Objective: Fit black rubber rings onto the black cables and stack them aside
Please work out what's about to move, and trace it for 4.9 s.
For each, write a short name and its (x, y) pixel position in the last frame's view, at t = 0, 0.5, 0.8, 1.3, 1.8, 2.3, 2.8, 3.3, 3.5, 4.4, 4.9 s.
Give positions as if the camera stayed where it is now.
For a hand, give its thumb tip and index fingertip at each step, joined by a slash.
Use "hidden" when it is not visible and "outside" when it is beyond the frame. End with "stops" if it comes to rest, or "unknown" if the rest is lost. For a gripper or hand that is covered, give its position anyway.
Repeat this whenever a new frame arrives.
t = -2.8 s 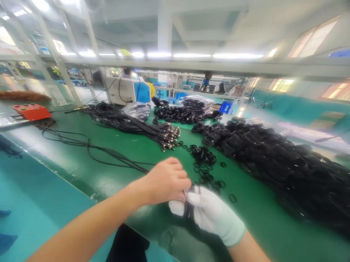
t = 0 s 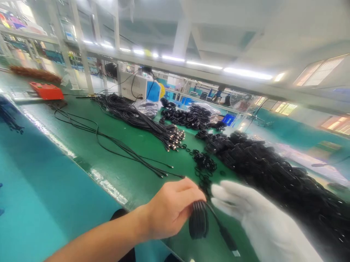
black cable: (199, 218) (203, 198) (201, 200) (197, 200) (196, 201) (229, 189) (219, 187) (219, 194) (220, 186) (217, 201) (217, 194)
black rubber ring: hidden hidden hidden hidden hidden (196, 189) (205, 189) (198, 200) hidden hidden hidden
left hand: (194, 202)/(210, 207) (193, 191)/(205, 187) (194, 188)/(199, 183) (188, 191)/(190, 188) (188, 188)/(193, 187) (192, 189)/(193, 191) (206, 186)/(202, 191) (201, 202)/(197, 206) (194, 203)/(201, 203) (193, 199)/(195, 208) (211, 183)/(218, 175)

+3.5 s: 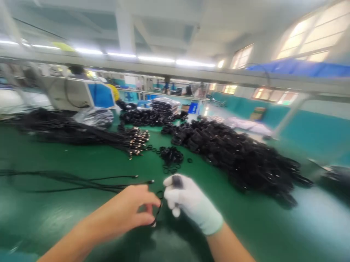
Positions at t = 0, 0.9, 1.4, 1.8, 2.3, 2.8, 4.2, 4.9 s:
black cable: (176, 184) (173, 203) (170, 196) (165, 194) (157, 192) (161, 196) (243, 164) hidden
black cable: (82, 182) (82, 182) hidden hidden hidden hidden hidden (80, 196)
left hand: (151, 218)/(159, 213) (153, 210)/(155, 221) (162, 187)/(170, 175) (159, 189)/(168, 178) (150, 190)/(161, 182) (155, 185)/(162, 178) (154, 183)/(155, 183) (70, 202)/(71, 202)
right hand: (167, 200)/(164, 187) (166, 227)/(161, 198) (168, 211)/(158, 190) (171, 180)/(157, 193) (156, 208)/(152, 187) (166, 194)/(153, 191) (241, 160)/(240, 153) (151, 201)/(155, 190)

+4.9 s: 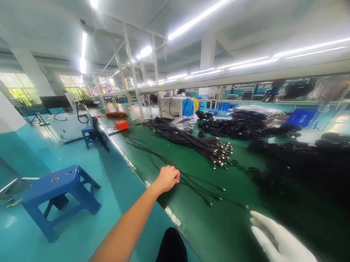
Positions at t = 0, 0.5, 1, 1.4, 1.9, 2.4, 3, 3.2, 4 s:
black cable: (176, 177) (225, 168) (285, 228) (259, 216) (291, 247) (261, 225) (293, 251) (295, 241) (288, 241)
left hand: (178, 180)/(178, 179) (228, 174)/(230, 178) (280, 218)/(285, 226) (245, 213)/(246, 220) (282, 229)/(273, 230) (253, 231)/(253, 241) (248, 209)/(250, 220) (241, 225)/(244, 234) (239, 209)/(240, 219)
right hand: (253, 225)/(252, 214) (278, 223)/(247, 217) (296, 256)/(256, 252) outside/(345, 213) (310, 242)/(264, 225) (323, 215)/(314, 221) (321, 252)/(269, 219) (316, 225)/(281, 205) (315, 235)/(287, 221)

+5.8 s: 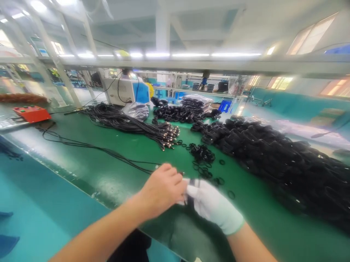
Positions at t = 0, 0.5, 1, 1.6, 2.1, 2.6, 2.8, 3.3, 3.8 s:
black cable: (191, 196) (192, 209) (190, 202) (189, 212) (190, 224) (192, 212) (192, 199) (193, 198) (190, 199)
left hand: (187, 196)/(180, 194) (185, 191)/(182, 193) (182, 190)/(186, 189) (180, 203)/(190, 201) (187, 211)/(201, 213) (184, 198)/(198, 201) (184, 191)/(197, 190) (187, 189)/(190, 183) (180, 190)/(184, 189)
right hand: (187, 185)/(181, 182) (189, 201)/(176, 206) (187, 202)/(175, 207) (186, 235)/(181, 256) (191, 231)/(173, 256) (180, 233)/(174, 191) (185, 218)/(177, 196) (187, 198)/(179, 195) (183, 205)/(178, 202)

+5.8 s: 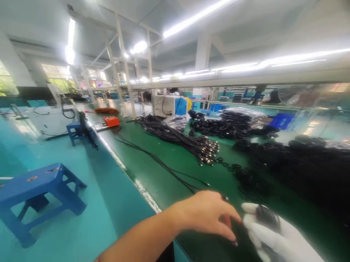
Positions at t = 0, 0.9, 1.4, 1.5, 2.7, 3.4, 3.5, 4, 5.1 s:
black cable: (267, 221) (264, 229) (265, 221) (263, 221) (242, 219) (240, 208) (242, 209) (236, 212) outside
left hand: (236, 243)/(243, 229) (229, 217)/(232, 230) (241, 195)/(247, 191) (246, 201)/(255, 194) (249, 208)/(249, 203) (243, 213)/(239, 215) (242, 211)/(238, 216) (224, 201)/(236, 202) (219, 184)/(217, 180)
right hand: (243, 218)/(241, 208) (261, 252)/(248, 215) (262, 237)/(242, 200) (261, 239)/(239, 205) (248, 208)/(232, 207) (241, 220)/(229, 201) (241, 220)/(228, 201) (239, 225)/(226, 202) outside

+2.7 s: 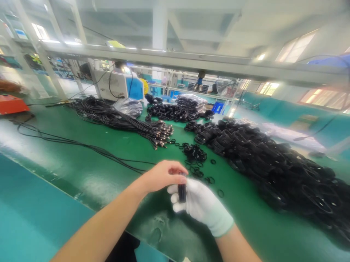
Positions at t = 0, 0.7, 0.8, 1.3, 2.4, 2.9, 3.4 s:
black cable: (182, 190) (181, 182) (182, 183) (178, 186) (240, 162) hidden hidden
black cable: (106, 153) (106, 153) (106, 153) (106, 153) (106, 153) (106, 153) (106, 164)
left hand: (187, 180)/(189, 175) (183, 185)/(180, 188) (182, 184)/(179, 189) (171, 179)/(180, 177) (168, 165)/(168, 163) (170, 173)/(172, 174) (117, 160)/(118, 160)
right hand: (186, 180)/(175, 183) (180, 192)/(174, 178) (180, 192)/(173, 179) (178, 198)/(171, 181) (240, 167)/(243, 156) unknown

